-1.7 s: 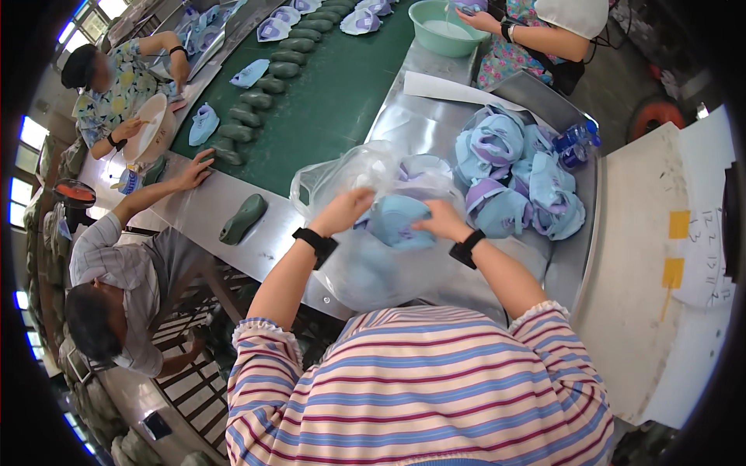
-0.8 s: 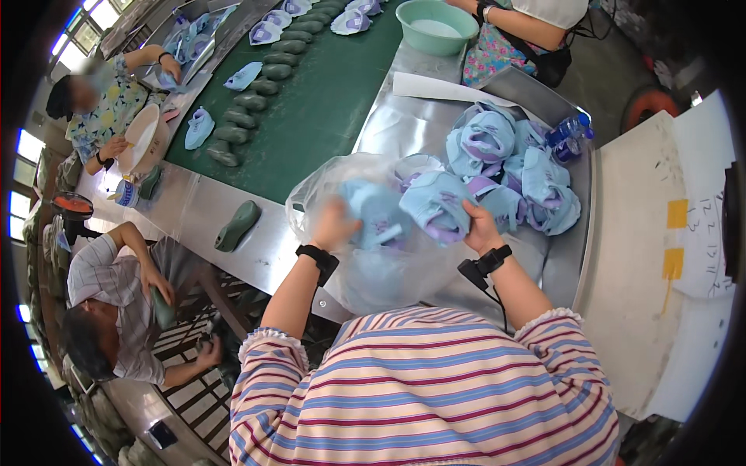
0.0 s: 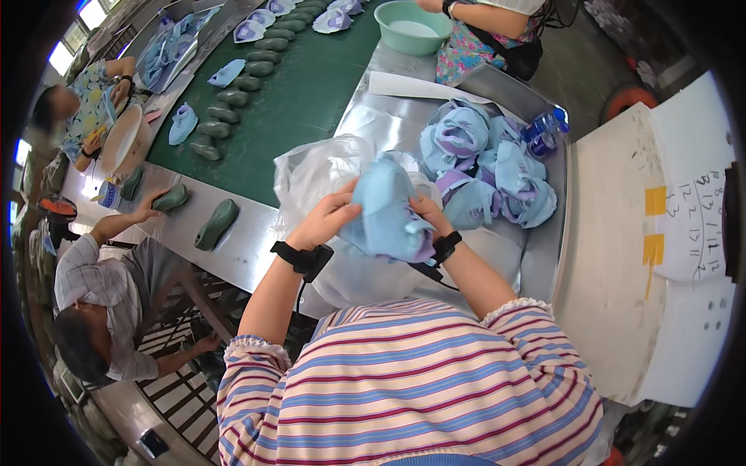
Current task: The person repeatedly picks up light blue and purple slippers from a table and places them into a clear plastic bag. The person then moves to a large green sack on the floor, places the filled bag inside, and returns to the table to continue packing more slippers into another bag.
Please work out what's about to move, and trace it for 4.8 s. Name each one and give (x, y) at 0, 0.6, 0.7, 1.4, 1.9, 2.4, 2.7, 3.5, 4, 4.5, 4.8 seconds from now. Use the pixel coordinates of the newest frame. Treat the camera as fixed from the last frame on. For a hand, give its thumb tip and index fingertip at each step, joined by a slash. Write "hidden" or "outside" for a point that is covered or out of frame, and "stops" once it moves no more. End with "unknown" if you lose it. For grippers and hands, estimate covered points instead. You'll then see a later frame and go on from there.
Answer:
clear plastic bag: (344, 221) (344, 221) (344, 221) (344, 221) (344, 221) (344, 221) (344, 221) (344, 221) (338, 236) (347, 236) (352, 239)
blue and purple slipper uppers: (382, 207) (340, 164) (350, 168) (380, 198) (253, 150) (165, 127) stops
blue and purple slipper uppers: (417, 227) (461, 210) (469, 211) (416, 216) (488, 170) (477, 160) (477, 160) (477, 160) hidden hidden hidden
blue and purple slipper upper: (347, 265) (347, 265) (347, 265) (347, 265) (347, 265) (347, 265) (340, 247) (336, 263) (446, 164) (480, 167) hidden
left hand: (361, 211)/(369, 196) (318, 173)/(319, 156) (317, 177)/(307, 148) (345, 192)/(344, 173) (231, 167)/(236, 158) (208, 120)/(210, 109) (234, 432)/(247, 437) outside (319, 295)/(310, 278) (323, 249)/(306, 233) (326, 235)/(311, 197)
right hand: (411, 198)/(393, 196) (464, 201)/(442, 200) (469, 196)/(449, 193) (419, 169)/(399, 169) (515, 186)/(510, 183) (456, 165)/(456, 158) (351, 246)/(348, 242) (354, 277)/(344, 258) (449, 185)/(451, 173) (448, 189)/(450, 152) (393, 244)/(386, 234)

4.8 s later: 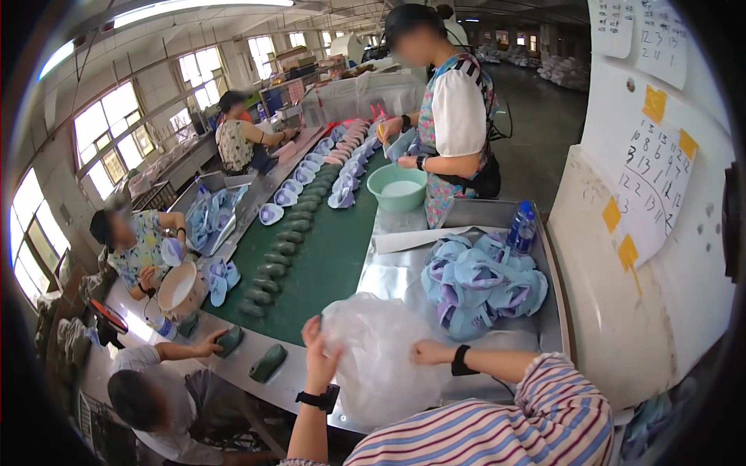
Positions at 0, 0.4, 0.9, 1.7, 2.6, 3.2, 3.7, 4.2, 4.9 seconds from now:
clear plastic bag: (379, 359) (426, 348) (544, 401) hidden hidden hidden hidden hidden hidden
left hand: (353, 349)/(340, 325) (425, 372)/(435, 350) (513, 440)/(543, 412) unknown
right hand: (415, 360)/(409, 354) (455, 388)/(445, 344) (543, 410)/(548, 389) unknown

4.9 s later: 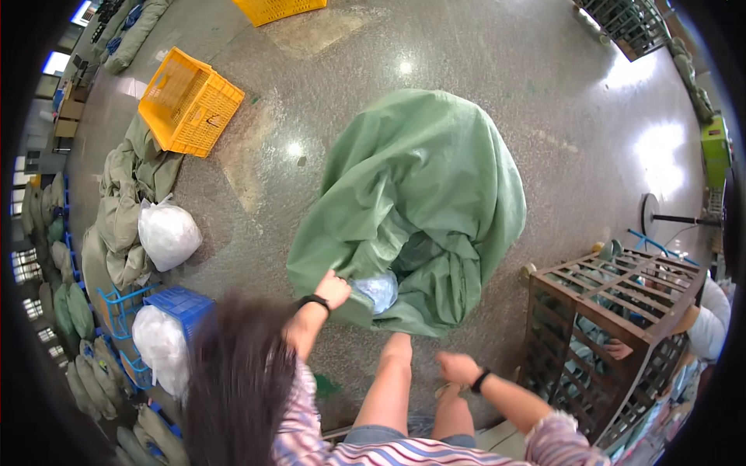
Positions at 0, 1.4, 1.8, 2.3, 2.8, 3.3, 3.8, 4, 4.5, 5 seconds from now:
knotted clear bag of slipper uppers: hidden (362, 221) (489, 346) hidden hidden hidden hidden outside outside outside
clear bag of slipper uppers: (375, 291) (354, 269) (332, 325) (588, 358) hidden hidden hidden hidden outside outside
left hand: (344, 292)/(343, 292) (338, 277)/(338, 274) (286, 332)/(285, 321) (505, 314)/(492, 304) unknown
right hand: (443, 368)/(440, 362) (393, 227)/(390, 221) (543, 333)/(532, 324) unknown

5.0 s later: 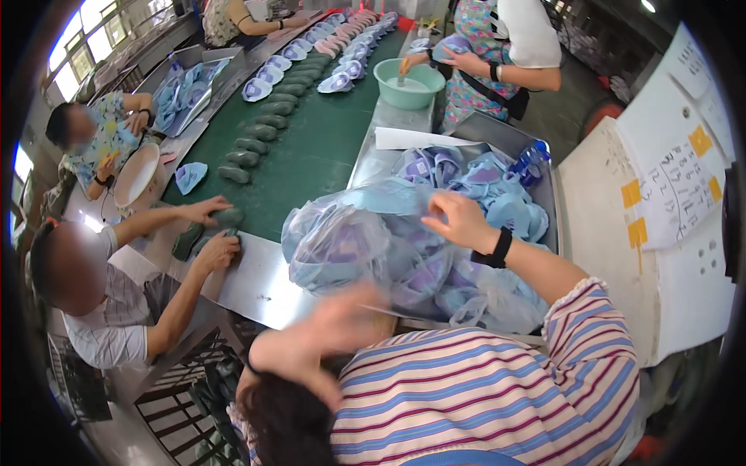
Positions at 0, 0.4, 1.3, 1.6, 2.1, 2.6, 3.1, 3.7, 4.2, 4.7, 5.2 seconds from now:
clear bag of slipper uppers: (364, 245) (367, 241) (346, 219) (352, 228) (365, 198) (368, 247) (345, 274) (367, 279) (355, 260) (362, 269) (368, 265)
left hand: (347, 390)/(382, 339) (269, 318)/(249, 279) (295, 221)/(264, 206) (309, 204)/(300, 194) (323, 142)/(314, 148) (385, 334)/(385, 329) (366, 321)/(368, 317) (352, 252)/(349, 243) (253, 253)/(253, 267) (361, 265)/(358, 252) (348, 367)/(338, 362)
right hand: (432, 240)/(433, 210) (398, 192)/(391, 177) (504, 222)/(481, 206) (475, 199)/(464, 179) (602, 195)/(595, 168) (626, 167)/(614, 132) (363, 254)/(358, 248) (425, 224)/(423, 221) (432, 171)/(438, 170) (378, 242)/(373, 239) (443, 182)/(438, 180)

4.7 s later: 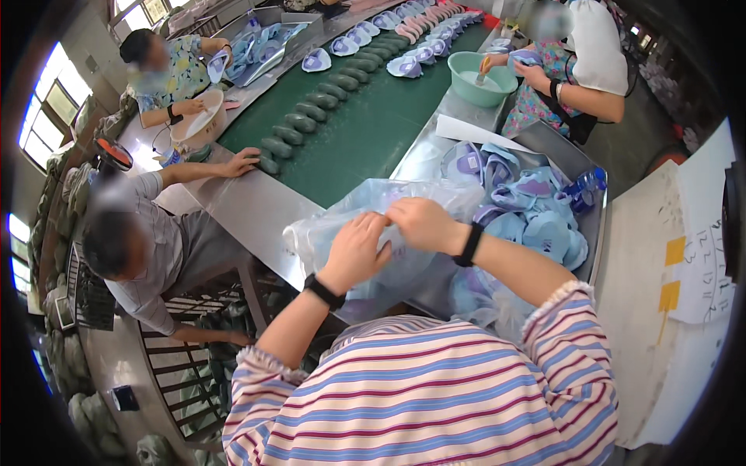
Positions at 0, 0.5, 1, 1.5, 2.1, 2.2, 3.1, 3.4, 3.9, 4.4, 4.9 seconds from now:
blue and purple slipper upper: hidden hidden hidden hidden hidden hidden (347, 269) (364, 290) (323, 240) (338, 218) (374, 205)
blue and purple slipper upper: hidden hidden hidden (398, 267) (398, 267) (398, 267) (394, 275) (412, 281) (392, 278) (402, 241) (440, 249)
left hand: (378, 243)/(378, 229) (336, 338)/(328, 332) (396, 354)/(401, 341) (320, 318)/(310, 302) (309, 285)/(311, 274) (301, 290)/(297, 279) (346, 267)/(327, 232) (348, 323)/(340, 282) (307, 243)/(294, 229) (333, 222)/(325, 202) (351, 172)/(362, 171)
right hand: (402, 224)/(397, 220) (484, 179)/(481, 177) (422, 308)/(412, 305) (489, 250)/(476, 245) (445, 198)/(441, 200) (464, 192)/(457, 192) (411, 264)/(394, 235) (439, 282)/(430, 252) (410, 279)/(397, 259) (384, 202)/(374, 180) (411, 206)/(405, 168)

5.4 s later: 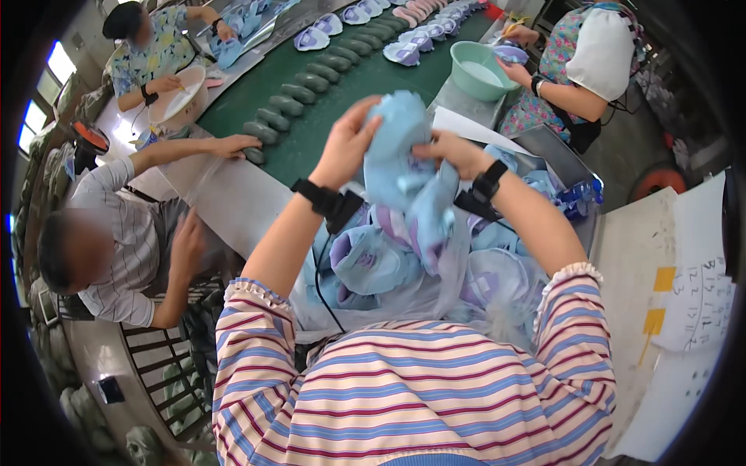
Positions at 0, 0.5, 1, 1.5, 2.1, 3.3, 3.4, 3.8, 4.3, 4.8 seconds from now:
blue and purple slipper upper: (396, 151) (412, 118) (401, 115) stops
blue and purple slipper upper: (431, 216) (422, 155) (395, 154) (395, 154) (395, 154) (395, 154) (395, 154) hidden hidden hidden
blue and purple slipper upper: (373, 259) (377, 264) (327, 141) (354, 109) stops
blue and purple slipper upper: hidden hidden hidden (409, 219) (402, 236) (325, 139) (331, 138) (392, 152) stops
blue and purple slipper upper: hidden hidden (400, 242) (400, 242) (446, 242) (446, 225) (452, 231) (426, 171) (248, 83) (271, 100)
left hand: (380, 120)/(381, 106) (372, 262)/(368, 229) (305, 148)/(317, 149) (416, 211)/(388, 181) (405, 228)/(392, 202) (325, 142)/(316, 146) (331, 142)/(323, 145) (408, 190)/(409, 166) (291, 90)/(278, 86) (388, 212)/(387, 198)
right hand: (412, 151)/(405, 142) (418, 99)/(426, 77) (440, 257)/(425, 228) (439, 223)/(451, 185) (460, 247)/(452, 219) (464, 198)/(439, 197) (469, 202)/(444, 201) (456, 188)/(447, 182) (420, 248)/(412, 240) (472, 235)/(465, 209)

